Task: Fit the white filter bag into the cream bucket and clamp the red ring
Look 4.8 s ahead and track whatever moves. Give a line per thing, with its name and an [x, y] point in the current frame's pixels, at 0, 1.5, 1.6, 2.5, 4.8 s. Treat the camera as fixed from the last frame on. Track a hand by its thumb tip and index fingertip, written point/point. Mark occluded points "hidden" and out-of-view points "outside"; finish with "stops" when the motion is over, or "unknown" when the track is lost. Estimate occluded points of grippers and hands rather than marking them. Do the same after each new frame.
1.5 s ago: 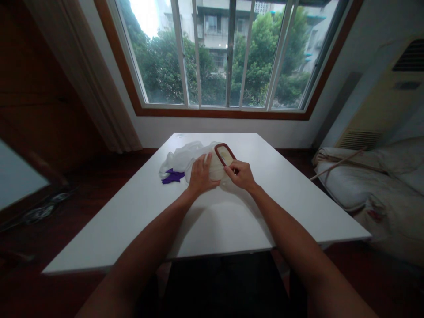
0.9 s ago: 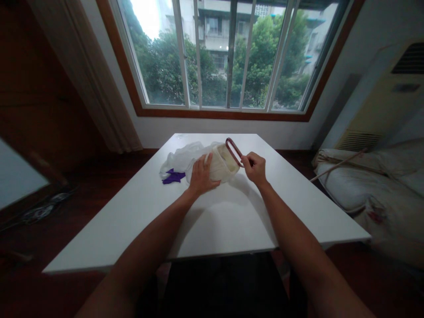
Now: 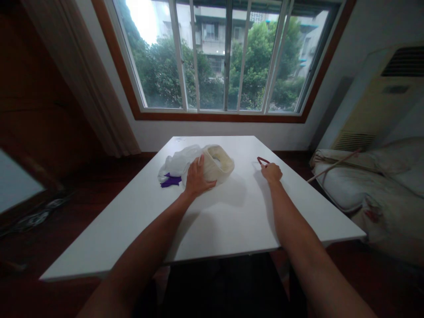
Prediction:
red square ring: [264, 164] [275, 174] stops
thin white bag: [216, 165] [220, 173] [220, 172] [215, 166] [221, 169]
left hand: [215, 181]/[202, 155] [201, 191]/[198, 170] [198, 188]/[196, 175] [176, 158]/[180, 165] [211, 175]/[194, 154]
right hand: [262, 166]/[265, 168] [243, 160]/[244, 165] [244, 158]/[245, 165] [257, 150]/[256, 157] [237, 168]/[238, 166]

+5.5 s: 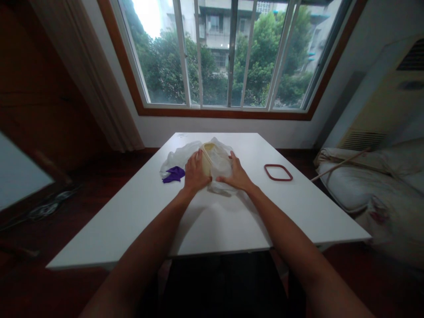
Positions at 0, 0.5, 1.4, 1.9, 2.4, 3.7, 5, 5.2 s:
cream bucket: [209, 163] [212, 163] [220, 174] [222, 172] [204, 159] [218, 165] [197, 163] [194, 160]
thin white bag: [221, 166] [230, 165] [239, 171] [239, 178] [228, 165] [243, 176] [243, 168] [241, 168]
left hand: [213, 174]/[201, 150] [219, 180]/[205, 152] [223, 187]/[221, 161] [224, 187]/[220, 160] [214, 174]/[191, 150] [222, 182]/[210, 155] [205, 168]/[178, 152] [200, 165]/[174, 150]
right hand: [218, 178]/[231, 151] [254, 168]/[254, 161] [257, 160]/[259, 154] [234, 165]/[234, 156] [242, 172]/[243, 165] [227, 181]/[230, 152] [251, 159]/[250, 157] [241, 163]/[241, 161]

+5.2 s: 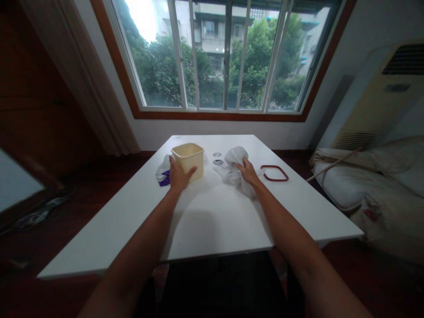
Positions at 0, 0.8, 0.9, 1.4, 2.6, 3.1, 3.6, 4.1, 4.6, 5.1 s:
thin white bag: [237, 170] [232, 181] [232, 180] [227, 176] [223, 171] [224, 167] [224, 174] [222, 173] [219, 172] [214, 173]
left hand: [196, 167]/[169, 153] [216, 182]/[217, 180] [215, 182]/[217, 182] [220, 180]/[218, 181] [212, 168]/[212, 167] [201, 165]/[197, 155] [223, 192]/[214, 172] [215, 183]/[210, 184] [217, 182]/[211, 192] [214, 167]/[218, 163]
right hand: [236, 165]/[236, 162] [229, 164]/[227, 168] [233, 165]/[233, 165] [227, 167]/[228, 163] [229, 167]/[229, 163] [250, 164]/[247, 158] [218, 189]/[227, 166] [232, 180]/[232, 178] [238, 168]/[237, 168] [223, 184]/[223, 181]

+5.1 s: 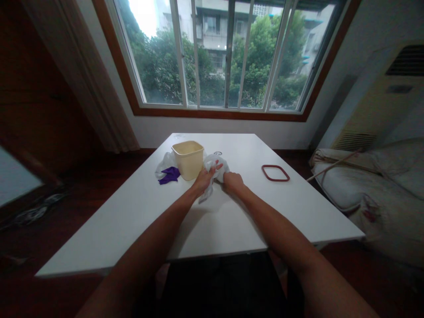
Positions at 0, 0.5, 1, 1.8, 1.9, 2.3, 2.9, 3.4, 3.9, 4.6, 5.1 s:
thin white bag: [215, 172] [216, 173] [222, 173] [222, 172] [222, 173] [220, 175] [218, 176] [219, 175] [222, 173] [222, 173] [225, 171]
left hand: [216, 166]/[219, 162] [224, 192]/[221, 189] [224, 184]/[222, 177] [220, 174]/[221, 175] [221, 174]/[220, 171] [223, 175]/[221, 181] [218, 167]/[221, 179] [214, 165]/[218, 173] [218, 172]/[216, 175] [217, 168]/[216, 167] [216, 171]/[212, 178]
right hand: [224, 184]/[224, 180] [225, 181]/[221, 183] [226, 169]/[225, 174] [221, 178]/[221, 168] [222, 178]/[221, 169] [225, 179]/[221, 167] [224, 178]/[218, 166] [223, 169]/[224, 171] [231, 160]/[230, 167] [232, 166]/[233, 171] [244, 168]/[241, 168]

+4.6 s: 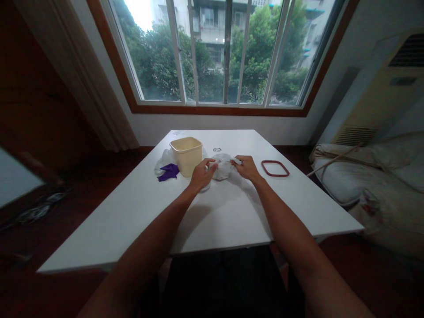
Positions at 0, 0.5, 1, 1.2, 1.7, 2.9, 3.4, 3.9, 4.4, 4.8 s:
cream bucket: [187, 156] [187, 156] [187, 156] [187, 156] [187, 156] [187, 156] [187, 156] [190, 154] [222, 160] [224, 160]
thin white bag: [221, 167] [224, 166] [215, 168] [214, 166] [216, 164] [255, 150] [261, 150] stops
left hand: [216, 163]/[216, 162] [215, 166]/[212, 173] [213, 161]/[218, 167] [215, 163]/[219, 167] [224, 175]/[225, 176] [219, 174]/[220, 173] [195, 154]/[187, 143] [190, 156]/[186, 149] [217, 164]/[214, 156] [218, 165]/[207, 149]
right hand: [231, 161]/[232, 166] [243, 163]/[241, 163] [225, 172]/[219, 167] [220, 184]/[214, 182] [220, 161]/[221, 177] [258, 151]/[261, 149] [244, 154]/[250, 147] [224, 169]/[225, 161] [220, 170]/[226, 154] [221, 169]/[228, 155]

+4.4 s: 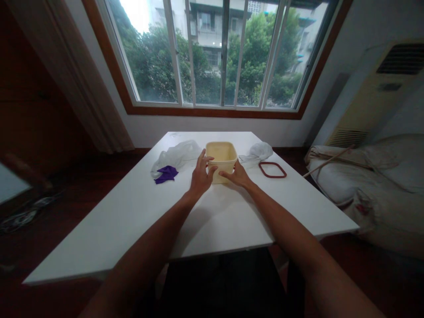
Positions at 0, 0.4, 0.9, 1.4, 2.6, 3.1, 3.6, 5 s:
cream bucket: [221, 163] [222, 163] [226, 159] [228, 156] stops
crumpled white bag: [176, 155] [176, 155] [176, 155] [176, 155] [190, 162] stops
purple cloth: [166, 174] [166, 174] [166, 174] [166, 174] [203, 183] [197, 179] [222, 187] [220, 177]
left hand: [216, 167]/[213, 159] [217, 167]/[205, 151] [217, 176]/[214, 162] [194, 170]/[191, 164] [209, 171]/[207, 166] [195, 172]/[197, 167] [219, 171]/[221, 169] [216, 175]/[215, 169]
right hand: [220, 173]/[225, 157] [220, 172]/[226, 157] [224, 170]/[231, 156] [232, 169]/[244, 152] [210, 186]/[209, 177] [211, 185]/[210, 174] [217, 179]/[218, 177] [225, 172]/[224, 166]

